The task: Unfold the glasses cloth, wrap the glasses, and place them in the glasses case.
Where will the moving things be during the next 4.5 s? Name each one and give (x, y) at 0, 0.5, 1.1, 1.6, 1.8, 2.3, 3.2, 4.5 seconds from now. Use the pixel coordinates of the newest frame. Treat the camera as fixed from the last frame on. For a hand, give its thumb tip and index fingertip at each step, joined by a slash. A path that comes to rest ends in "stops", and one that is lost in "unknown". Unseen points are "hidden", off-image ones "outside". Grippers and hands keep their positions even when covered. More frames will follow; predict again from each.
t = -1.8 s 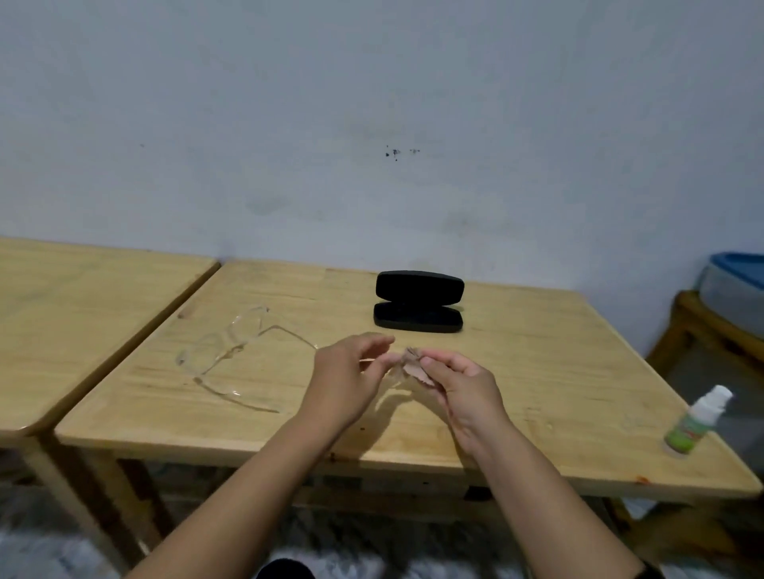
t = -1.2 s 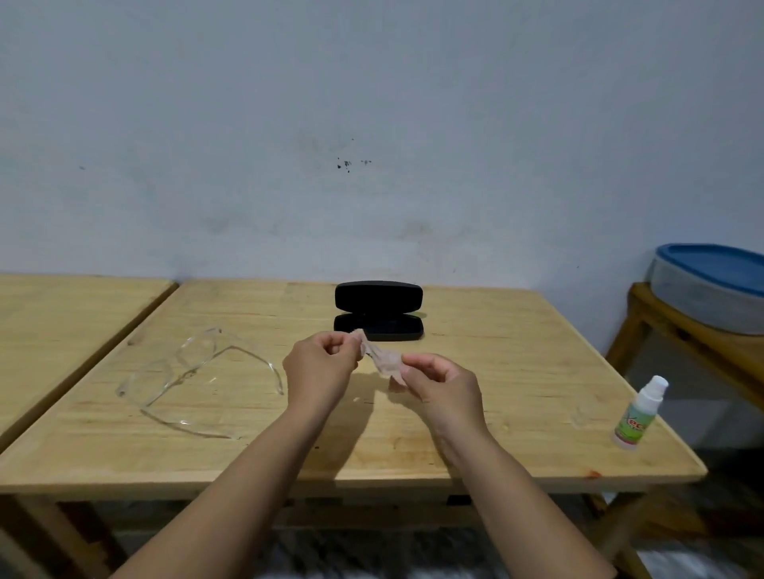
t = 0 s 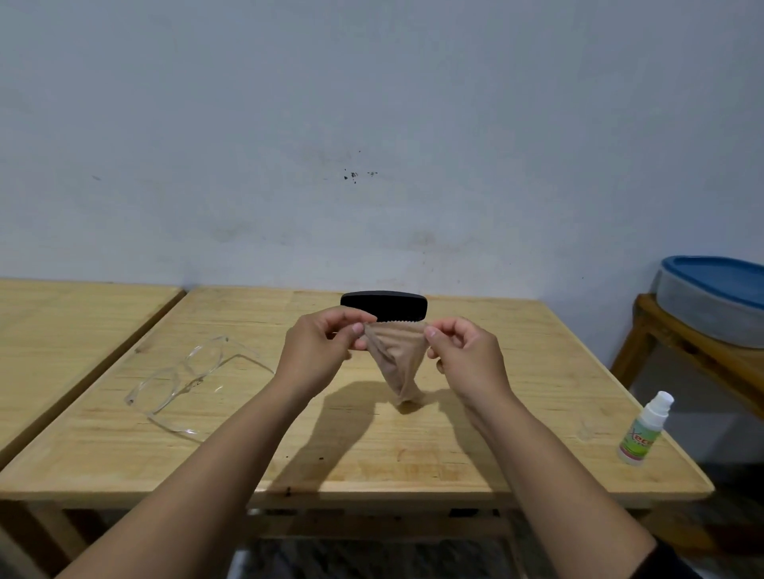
beige cleaning cloth: (398, 355) (423, 346) (414, 349) (410, 305) (410, 320) (410, 423) stops
clear-framed glasses: (185, 382) (185, 382) (185, 382) (185, 382) (185, 382) (185, 382) (185, 382) (242, 355)
left hand: (357, 324)/(375, 320) (392, 299)/(388, 294) (354, 302)/(367, 301) (369, 262)/(365, 251) (361, 298)/(361, 290) (358, 439)/(367, 432) (359, 377)/(358, 383) (175, 367)/(177, 348)
right hand: (428, 329)/(422, 333) (457, 296)/(456, 297) (470, 311)/(466, 312) (468, 280)/(464, 278) (469, 309)/(466, 308) (470, 432)/(465, 434) (437, 366)/(432, 359) (293, 317)/(284, 313)

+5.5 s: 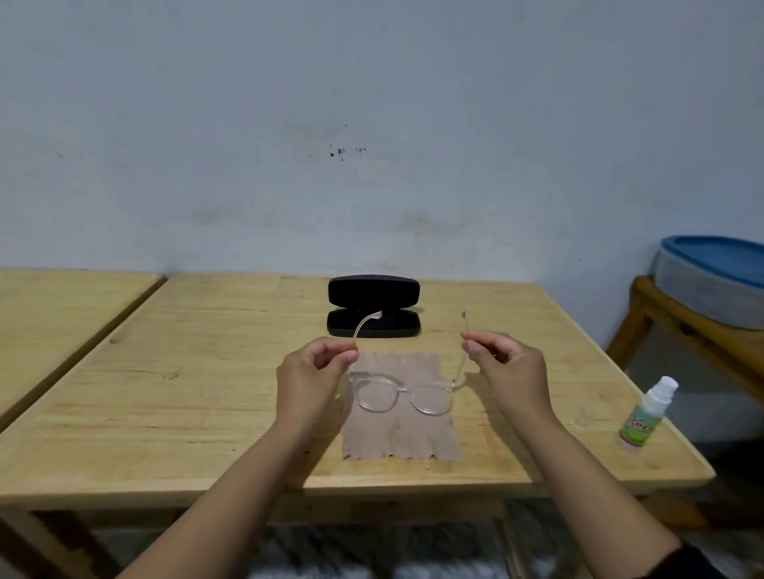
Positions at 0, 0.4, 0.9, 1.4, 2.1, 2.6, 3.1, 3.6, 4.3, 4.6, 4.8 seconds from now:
beige cleaning cloth: (401, 408) (401, 408) (401, 408) (401, 408) (397, 402) (396, 386) (395, 381) (395, 382) (395, 381) (391, 372) (391, 384)
clear-framed glasses: (402, 389) (394, 390) (398, 392) (394, 396) (347, 334) stops
left hand: (352, 350)/(356, 342) (343, 355)/(347, 346) (348, 358)/(352, 349) (343, 359)/(343, 339) (345, 457)/(356, 441) (346, 378)/(347, 372) (358, 367)/(347, 365) (320, 340)/(323, 338) (360, 344)/(362, 345) (350, 341)/(359, 347) (339, 348)/(355, 351)
right hand: (468, 342)/(463, 332) (456, 344)/(451, 334) (459, 344)/(454, 334) (459, 349)/(456, 336) (445, 458)/(438, 434) (444, 384)/(441, 384) (439, 375)/(442, 368) (460, 358)/(457, 354) (430, 356)/(428, 355) (437, 345)/(428, 347) (441, 356)/(428, 359)

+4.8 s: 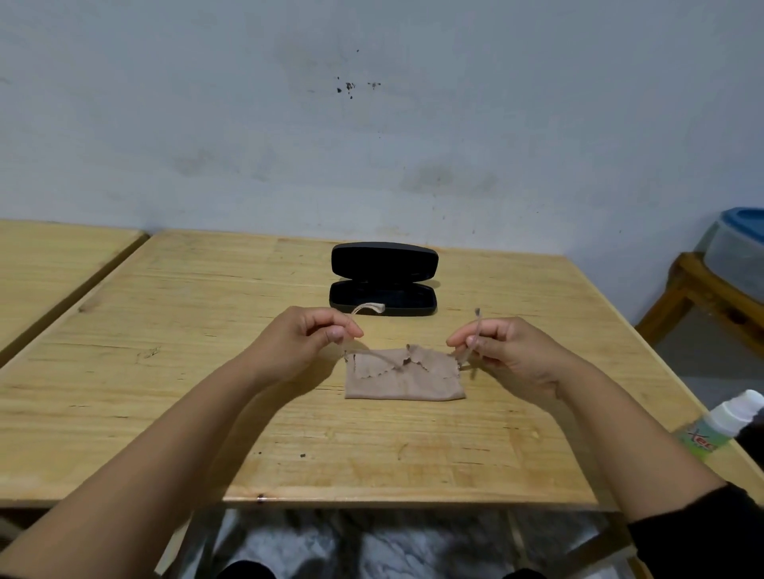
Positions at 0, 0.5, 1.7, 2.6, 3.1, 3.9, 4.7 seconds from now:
beige cleaning cloth: (403, 375) (407, 377) (409, 377) (404, 384) (404, 384) (413, 389) (405, 345)
clear-framed glasses: (361, 309) (361, 309) (361, 309) (361, 309) (401, 373) (417, 375) (403, 322)
left hand: (343, 330)/(362, 335) (365, 369)/(365, 359) (362, 361)/(364, 356) (333, 349)/(335, 330) (344, 343)/(353, 331) (383, 363)/(392, 357) (374, 318)/(378, 311)
right hand: (462, 343)/(448, 347) (466, 378)/(460, 372) (463, 361)/(459, 358) (479, 360)/(477, 345) (443, 359)/(439, 355) (449, 360)/(446, 355) (432, 322)/(433, 324)

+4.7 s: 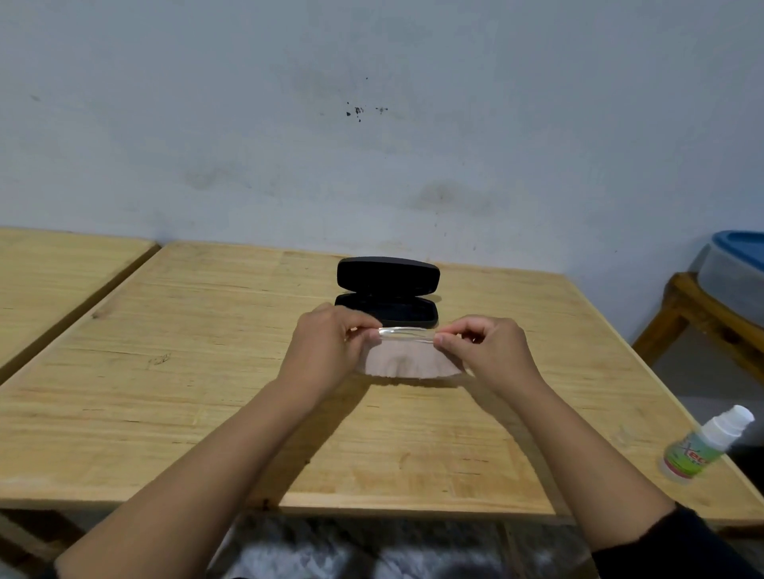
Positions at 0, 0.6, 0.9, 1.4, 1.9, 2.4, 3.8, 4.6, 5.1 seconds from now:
beige cleaning cloth: (408, 358) (388, 307) (388, 310) (388, 309) (387, 310) (387, 310) (387, 310) hidden hidden
clear-framed glasses: (407, 335) (389, 288) (389, 293) (388, 293) (387, 295) (387, 295) (387, 295) hidden hidden
black glasses case: (388, 293) (388, 293) (388, 293) (388, 293) (388, 295) (389, 296) (389, 301) (389, 313) (387, 304)
left hand: (378, 331)/(382, 324) (364, 284)/(369, 282) (365, 289)/(369, 287) (352, 281)/(353, 273) (337, 265)/(343, 262) (351, 318)/(342, 259) (344, 325)/(345, 269) (346, 327)/(351, 283) (352, 307)/(343, 271)
right hand: (434, 336)/(436, 338) (412, 288)/(411, 286) (411, 293)/(410, 292) (425, 284)/(425, 282) (435, 268)/(434, 269) (432, 268)/(433, 270) (439, 288)/(436, 280) (435, 306)/(431, 292) (427, 309)/(438, 281)

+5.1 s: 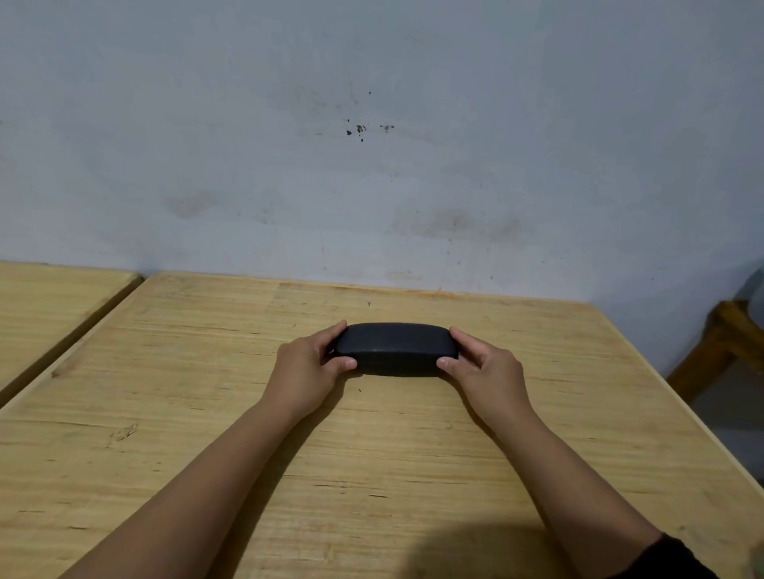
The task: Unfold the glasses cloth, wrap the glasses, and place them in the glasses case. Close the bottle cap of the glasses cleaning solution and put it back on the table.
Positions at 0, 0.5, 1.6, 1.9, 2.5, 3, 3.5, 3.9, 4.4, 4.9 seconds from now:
black glasses case: (394, 349) (392, 286) (405, 303) stops
clear bottle cap: hidden hidden hidden hidden hidden (723, 565) (727, 552) outside outside outside
left hand: (354, 357)/(343, 312) (357, 291)/(348, 260) (377, 260)/(361, 251) (428, 265)/(404, 248) (668, 568)/(628, 486) outside/(643, 514) (726, 536)/(725, 514) outside outside outside
right hand: (441, 359)/(454, 323) (430, 295)/(441, 273) (463, 280)/(478, 266) (531, 294)/(548, 276) outside outside outside outside outside outside

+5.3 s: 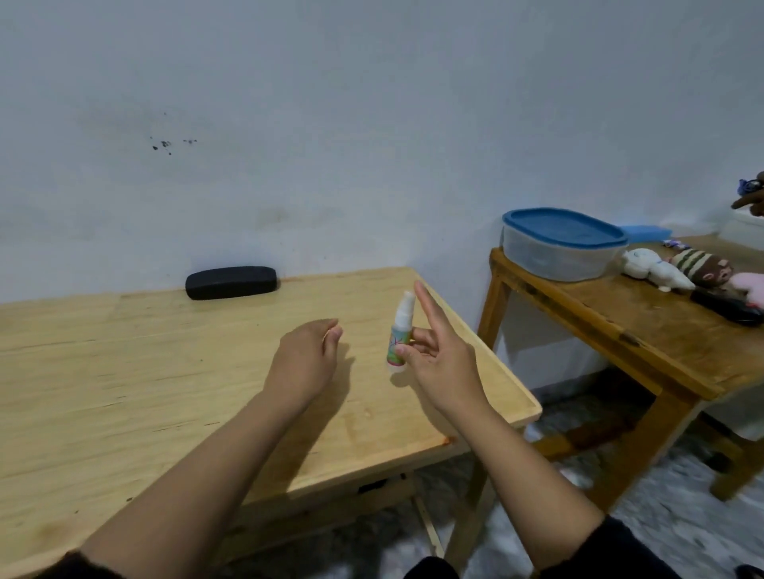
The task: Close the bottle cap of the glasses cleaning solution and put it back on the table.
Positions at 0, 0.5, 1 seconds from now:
small spray bottle with green label: (400, 332) (313, 269) (297, 260)
clear bottle cap: (407, 302) (316, 244) (296, 239)
left hand: (338, 326)/(335, 317) (258, 331)/(246, 314) (254, 328)/(245, 310)
right hand: (397, 347)/(417, 279) (314, 280)/(322, 235) (298, 268)/(297, 230)

